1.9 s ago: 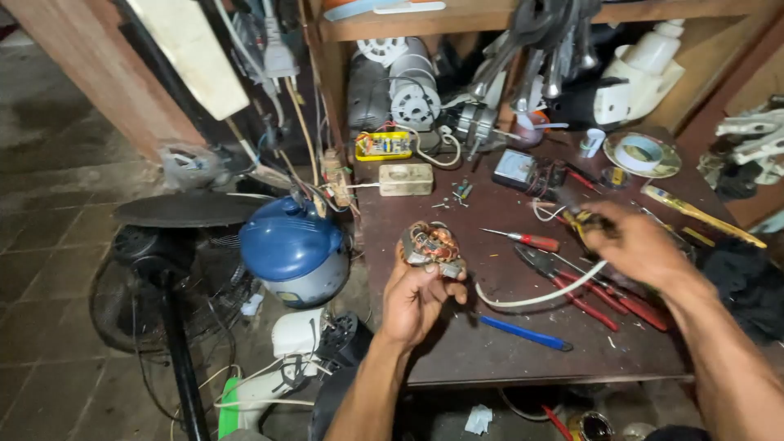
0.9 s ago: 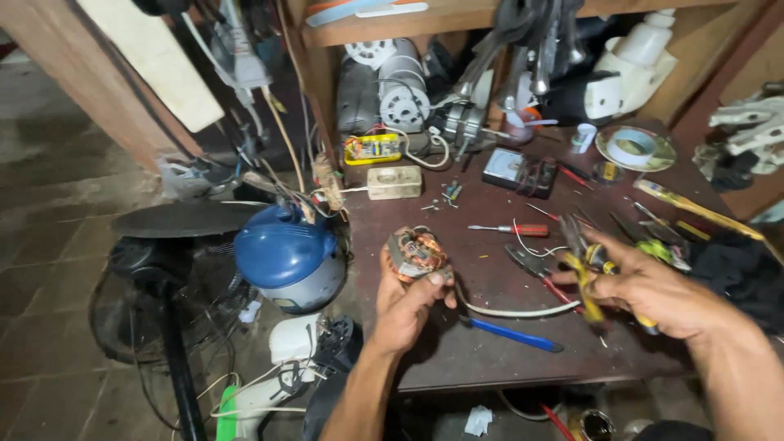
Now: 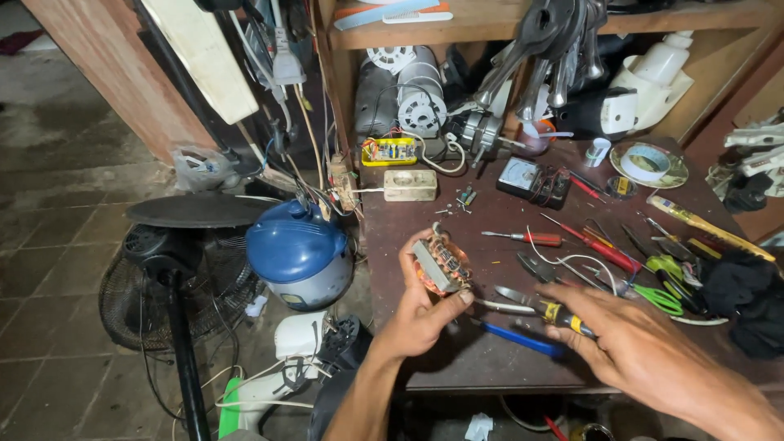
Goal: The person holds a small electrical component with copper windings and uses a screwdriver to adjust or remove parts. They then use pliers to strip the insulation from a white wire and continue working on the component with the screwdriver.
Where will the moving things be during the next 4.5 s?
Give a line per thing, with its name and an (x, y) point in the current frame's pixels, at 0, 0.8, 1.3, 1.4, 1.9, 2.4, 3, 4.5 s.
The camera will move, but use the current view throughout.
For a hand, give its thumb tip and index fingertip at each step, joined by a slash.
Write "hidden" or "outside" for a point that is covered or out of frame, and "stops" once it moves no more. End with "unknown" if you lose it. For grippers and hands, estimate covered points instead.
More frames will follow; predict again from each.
copper-wound motor stator with white cable: (441, 265) (446, 269) (448, 262) (445, 259) (419, 247) (423, 257) (447, 275) (461, 265)
yellow and black pliers: (543, 310) (520, 299) (514, 294) (507, 300) (555, 284) (563, 261) (588, 278) (588, 278)
left hand: (468, 295)/(433, 234) (473, 298)/(437, 234) (472, 292)/(438, 233) (469, 290)/(434, 230) (438, 292)/(408, 221) (400, 279)/(412, 226) (437, 300)/(441, 242) (469, 296)/(452, 234)
right hand: (553, 341)/(536, 285) (552, 321)/(506, 268) (513, 311)/(541, 306) (524, 316)/(525, 306) (602, 304)/(549, 256) (552, 272)/(564, 240) (460, 312)/(472, 298) (496, 285)/(490, 276)

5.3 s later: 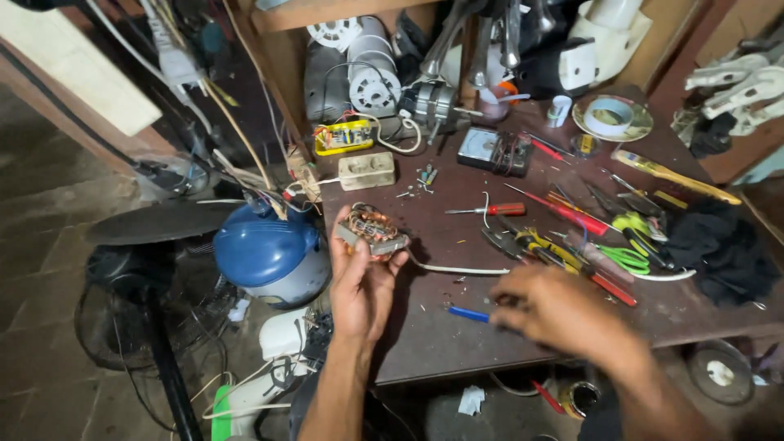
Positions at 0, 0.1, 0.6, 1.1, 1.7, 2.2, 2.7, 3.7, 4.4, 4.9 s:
copper-wound motor stator with white cable: (372, 232) (373, 231) (383, 249) (388, 259) (390, 265) (391, 266) (387, 265) (406, 268) stops
slim blue utility knife: (475, 315) (480, 317) (488, 293) (413, 303) (420, 304) (419, 304) (426, 302) hidden (434, 300) (441, 275)
left hand: (364, 243)/(347, 208) (368, 247)/(348, 208) (405, 272)/(359, 214) (417, 297)/(367, 221) (422, 302)/(381, 231) (427, 299)/(385, 233) (425, 289)/(378, 236) (444, 301)/(401, 231) (445, 303)/(400, 230) (451, 291)/(406, 231)
right hand: (492, 321)/(492, 299) (489, 336)/(487, 319) (490, 290)/(482, 255) (445, 304)/(425, 268) (447, 305)/(426, 276) (448, 304)/(428, 279) (444, 303)/(426, 279) (457, 302)/(425, 273) (462, 301)/(428, 267) (466, 294)/(434, 263)

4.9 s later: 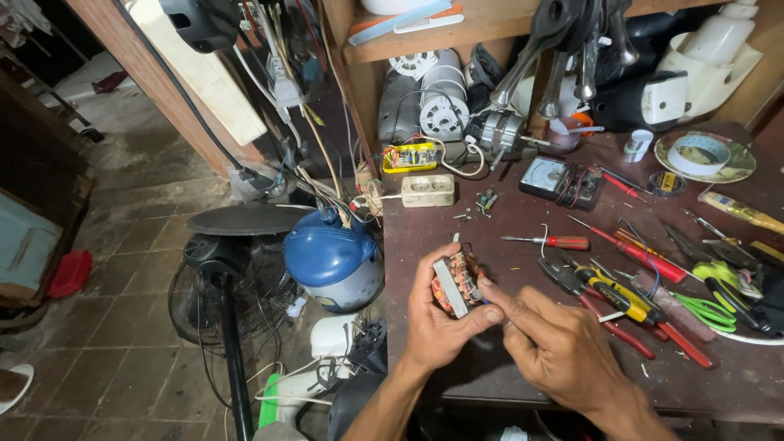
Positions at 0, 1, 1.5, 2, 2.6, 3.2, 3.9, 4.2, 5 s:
copper-wound motor stator with white cable: (457, 283) (489, 301) (497, 310) (471, 288) (468, 287) (466, 284) (468, 281) (468, 281) (484, 292)
slim blue utility knife: (486, 285) (542, 307) (539, 304) (538, 300) (526, 308) (538, 315) (536, 313) (535, 314) (542, 309)
left hand: (498, 312)/(460, 249) (517, 365)/(491, 263) (513, 370)/(507, 273) (513, 336)/(473, 252) (510, 337)/(471, 250) (503, 329)/(464, 249) (499, 320)/(454, 247) (502, 318)/(452, 245) (518, 345)/(474, 254)
right hand: (513, 318)/(484, 282) (517, 307)/(517, 309) (513, 313)/(499, 318) (528, 306)/(518, 292) (520, 307)/(505, 289) (505, 302)/(495, 285) (503, 296)/(491, 277) (501, 295)/(491, 277) (508, 302)/(517, 308)

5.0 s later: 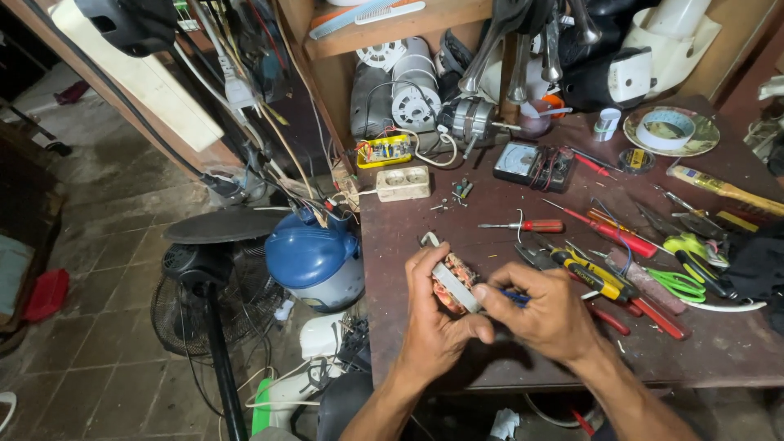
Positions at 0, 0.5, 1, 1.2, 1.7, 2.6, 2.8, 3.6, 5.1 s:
copper-wound motor stator with white cable: (454, 284) (460, 287) (453, 282) (441, 280) (451, 283) (449, 275) (448, 285) (452, 293) (424, 275)
slim blue utility knife: (516, 296) (506, 291) (495, 285) (490, 282) (504, 293) (491, 304) (521, 310) (517, 297) (482, 285)
left hand: (490, 335)/(444, 247) (493, 338)/(455, 249) (484, 332)/(449, 243) (464, 330)/(437, 240) (490, 338)/(442, 246) (445, 303)/(448, 242) (440, 310)/(452, 248) (457, 325)/(466, 261) (453, 297)/(416, 239)
right hand: (482, 292)/(492, 297) (488, 285)/(498, 304) (492, 283)/(494, 293) (501, 284)/(484, 277) (481, 294)/(490, 284) (478, 311)/(477, 286) (472, 307)/(472, 286) (474, 303)/(476, 289) (488, 301)/(469, 252)

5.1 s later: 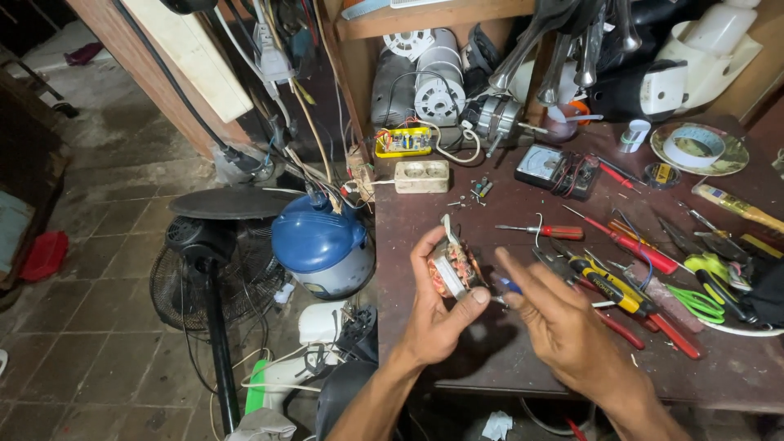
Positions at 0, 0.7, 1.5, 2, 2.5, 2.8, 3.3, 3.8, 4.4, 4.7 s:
slim blue utility knife: (510, 285) (487, 295) (476, 289) (473, 285) (482, 285) (478, 284) hidden hidden hidden (474, 275)
left hand: (483, 294)/(445, 232) (486, 303)/(435, 234) (485, 297)/(436, 235) (479, 294)/(434, 237) (480, 293)/(427, 237) (480, 293)/(427, 237) (481, 307)/(432, 237) (485, 296)/(439, 237) (477, 285)/(440, 241) (477, 284)/(432, 243)
right hand: (514, 302)/(500, 250) (499, 309)/(481, 275) (492, 309)/(476, 274) (488, 306)/(472, 271) (492, 307)/(473, 271) (490, 305)/(472, 271) (495, 300)/(479, 265) (497, 307)/(476, 270) (488, 299)/(480, 265) (488, 296)/(482, 264)

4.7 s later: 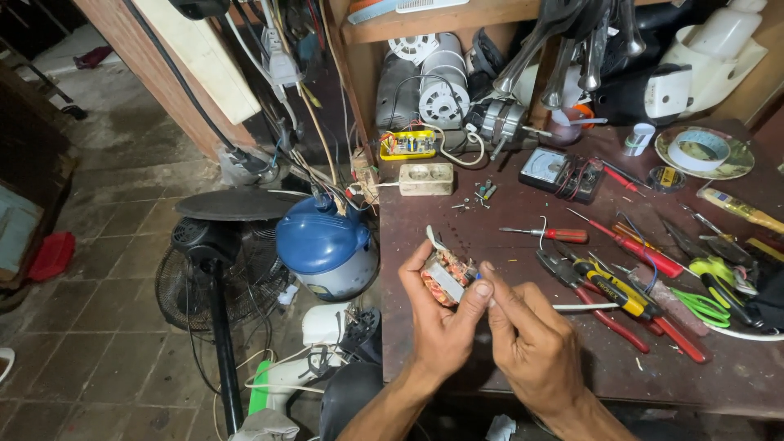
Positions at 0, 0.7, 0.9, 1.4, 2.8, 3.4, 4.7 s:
copper-wound motor stator with white cable: (446, 278) (452, 277) (455, 277) (478, 288) (465, 279) (464, 281) (477, 286)
slim blue utility knife: (479, 277) (504, 290) (523, 298) (548, 312) (521, 295) (520, 299) (547, 318)
left hand: (482, 286)/(438, 245) (490, 297)/(443, 246) (497, 315)/(444, 244) (525, 347)/(461, 248) (507, 334)/(447, 237) (517, 333)/(445, 242) (525, 344)/(458, 248)
right hand: (493, 298)/(488, 266) (504, 300)/(490, 272) (519, 303)/(500, 277) (510, 302)/(525, 271) (513, 294)/(507, 294) (507, 297)/(498, 293) (505, 296)/(514, 285)

